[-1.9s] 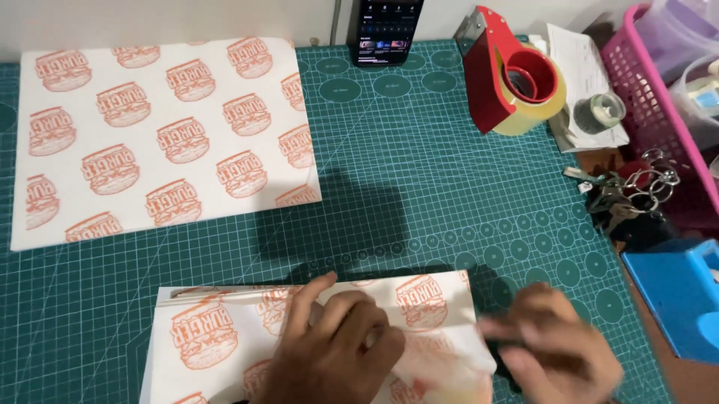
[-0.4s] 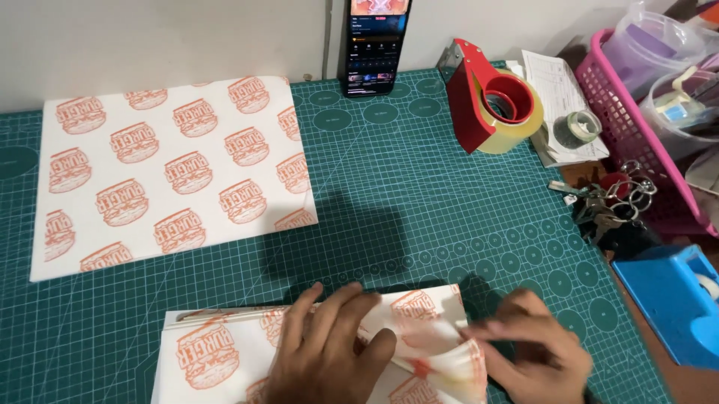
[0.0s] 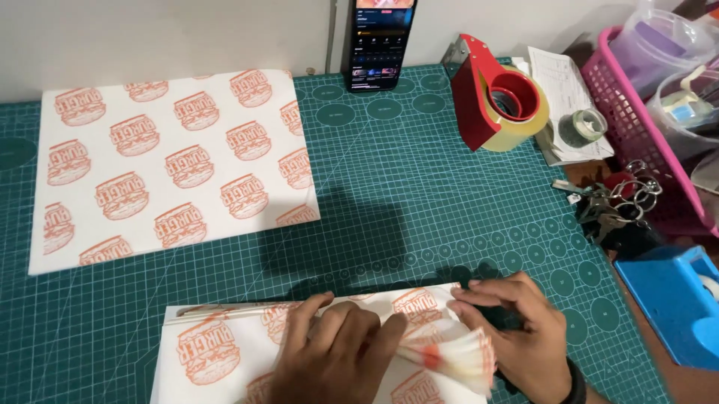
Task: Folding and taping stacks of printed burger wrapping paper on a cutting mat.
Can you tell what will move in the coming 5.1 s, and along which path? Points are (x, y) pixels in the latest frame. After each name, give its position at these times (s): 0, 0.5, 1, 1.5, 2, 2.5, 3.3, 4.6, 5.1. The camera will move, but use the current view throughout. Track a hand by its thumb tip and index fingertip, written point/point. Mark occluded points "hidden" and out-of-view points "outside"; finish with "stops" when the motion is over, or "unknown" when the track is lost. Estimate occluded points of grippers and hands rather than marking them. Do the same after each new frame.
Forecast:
left hand: (394, 319)/(398, 317) (360, 322)/(391, 331) (389, 341)/(388, 334) (385, 323)/(382, 309) (373, 322)/(383, 344) (396, 325)/(400, 325) (372, 325)/(385, 342) (349, 336)/(382, 350) (363, 322)/(385, 341)
right hand: (452, 309)/(471, 287) (480, 343)/(496, 321) outside/(520, 385) (456, 346)/(481, 322) (449, 323)/(466, 297) (456, 318)/(472, 291) (454, 318)/(471, 302) (455, 319)/(463, 298) (461, 322)/(469, 298)

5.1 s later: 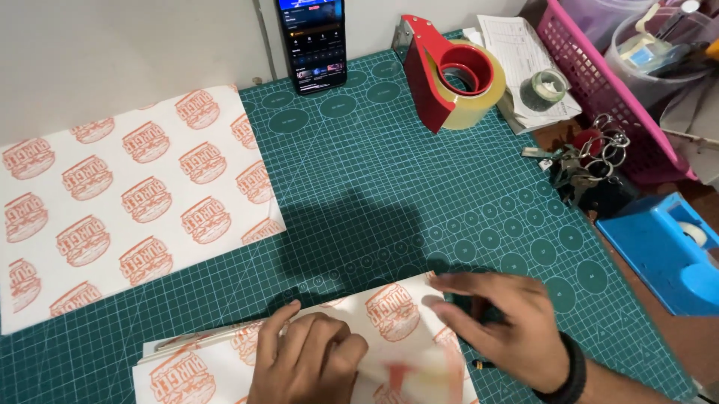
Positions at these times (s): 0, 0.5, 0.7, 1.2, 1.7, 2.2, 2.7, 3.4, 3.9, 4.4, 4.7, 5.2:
batch of burger-print wrapping sheets: (303, 368) (301, 371) (301, 371) (295, 374) (299, 377) (296, 378) (295, 376) (295, 377) (294, 376) (293, 377) (294, 377) (289, 384)
left hand: (329, 330)/(354, 344) (340, 328)/(352, 349) (399, 380)/(353, 355) (345, 330)/(360, 339) (338, 336)/(362, 336) (340, 335)/(353, 352) (336, 336)/(354, 351) (338, 335)/(358, 341) (337, 348)/(366, 352) (332, 333)/(349, 352) (343, 336)/(360, 339) (336, 342)/(362, 342)
right hand: (431, 312)/(436, 287) (427, 310)/(435, 281) (424, 311)/(433, 297) (425, 306)/(435, 280) (436, 309)/(451, 278) (459, 317)/(462, 301) (433, 338)/(454, 320) (433, 319)/(446, 291) (432, 304)/(446, 277) (449, 361)/(459, 347) (424, 306)/(434, 276) (485, 371)/(462, 322)

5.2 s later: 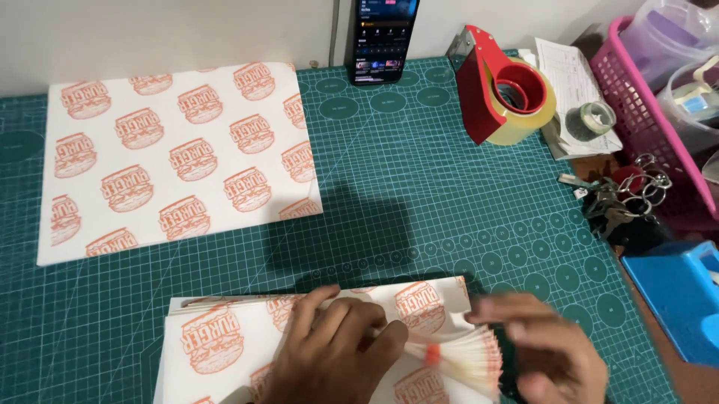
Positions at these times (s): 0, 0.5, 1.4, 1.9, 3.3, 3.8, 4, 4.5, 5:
batch of burger-print wrapping sheets: (325, 359) (325, 374) (370, 352) (249, 133) (163, 165) (142, 162) (153, 160) (155, 153) (156, 151)
left hand: (374, 327)/(399, 331) (408, 346)/(411, 336) outside outside (55, 276)/outside (57, 270)/outside (55, 269)/outside (55, 268)/outside (53, 269)/outside
right hand: (527, 378)/(506, 328) (490, 384)/(576, 362) (492, 320)/(465, 305) (353, 115)/(333, 71) (266, 117)/(249, 85) (285, 220)/(249, 128) (289, 219)/(266, 147) (305, 217)/(289, 150) (310, 215)/(288, 153)

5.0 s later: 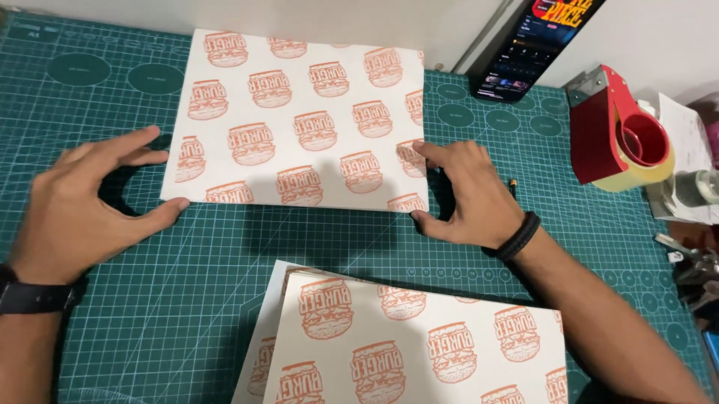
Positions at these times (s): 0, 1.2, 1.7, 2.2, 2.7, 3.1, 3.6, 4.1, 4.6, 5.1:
batch of burger-print wrapping sheets: (301, 120) (314, 127) (313, 126) (305, 122) (299, 122) (298, 123) (298, 127) (300, 126) (302, 127) (310, 124)
left hand: (176, 208)/(151, 129) (180, 202)/(158, 132) (179, 202)/(161, 133) (169, 197)/(160, 137) (170, 198)/(175, 166) (174, 199)/(178, 167) (169, 197)/(175, 160) (164, 192)/(150, 126) (164, 188)/(155, 129) (99, 150)/(122, 125)
right hand: (418, 215)/(416, 150) (425, 213)/(417, 160) (423, 215)/(419, 156) (415, 213)/(411, 158) (413, 212)/(411, 168) (413, 214)/(411, 172) (413, 215)/(411, 170) (415, 202)/(415, 163) (423, 192)/(418, 156) (582, 136)/(562, 128)

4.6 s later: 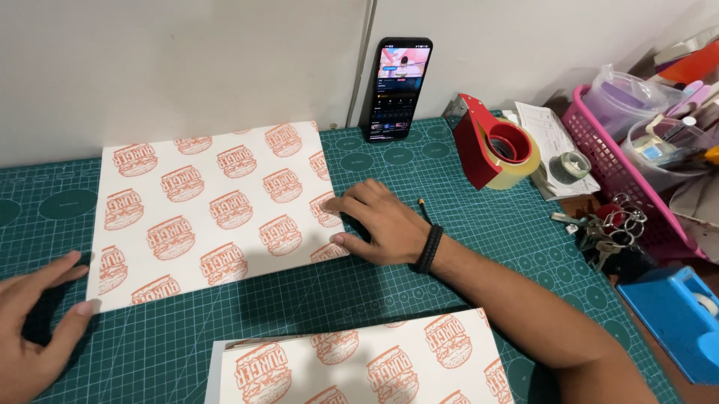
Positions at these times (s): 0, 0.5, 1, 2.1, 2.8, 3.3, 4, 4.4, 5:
stack of burger-print wrapping sheets: (362, 370) (362, 370) (362, 370) (362, 370) (362, 370) outside outside outside (354, 400)
left hand: (93, 303)/(75, 250) (15, 288)/(40, 256) outside/(348, 328) (426, 358)/(425, 320) (417, 348)/(408, 343) (407, 351)/(415, 343) (417, 358)/(421, 350) (425, 347)/(422, 329) (414, 358)/(421, 343)
right hand: (336, 239)/(327, 209) (422, 169)/(411, 165) (504, 340)/(499, 313) (486, 343)/(497, 318) unknown

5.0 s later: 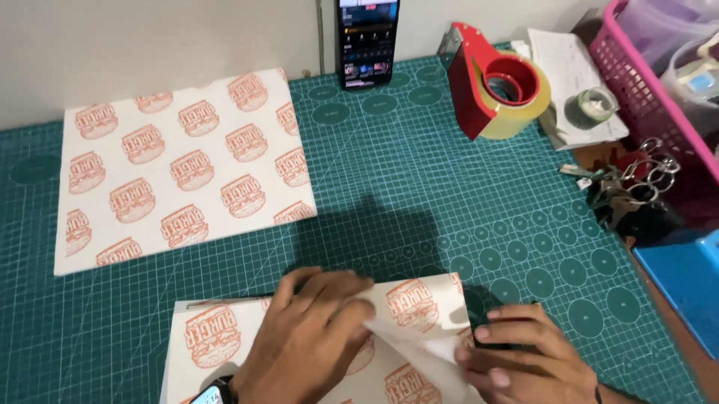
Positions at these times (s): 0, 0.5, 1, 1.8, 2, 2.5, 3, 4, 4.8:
left hand: (363, 325)/(368, 310) (362, 324)/(362, 324) (356, 320)/(373, 328) (363, 322)/(373, 331) (361, 324)/(382, 332) (360, 323)/(370, 333) (366, 319)/(374, 329) (361, 333)/(371, 329) (360, 319)/(364, 331)
right hand: (471, 372)/(485, 365) (454, 313)/(476, 298) (454, 307)/(473, 277) (469, 339)/(501, 327) (458, 311)/(473, 281) (453, 306)/(474, 288) (472, 335)/(507, 331) (464, 326)/(487, 303) (461, 317)/(490, 263)

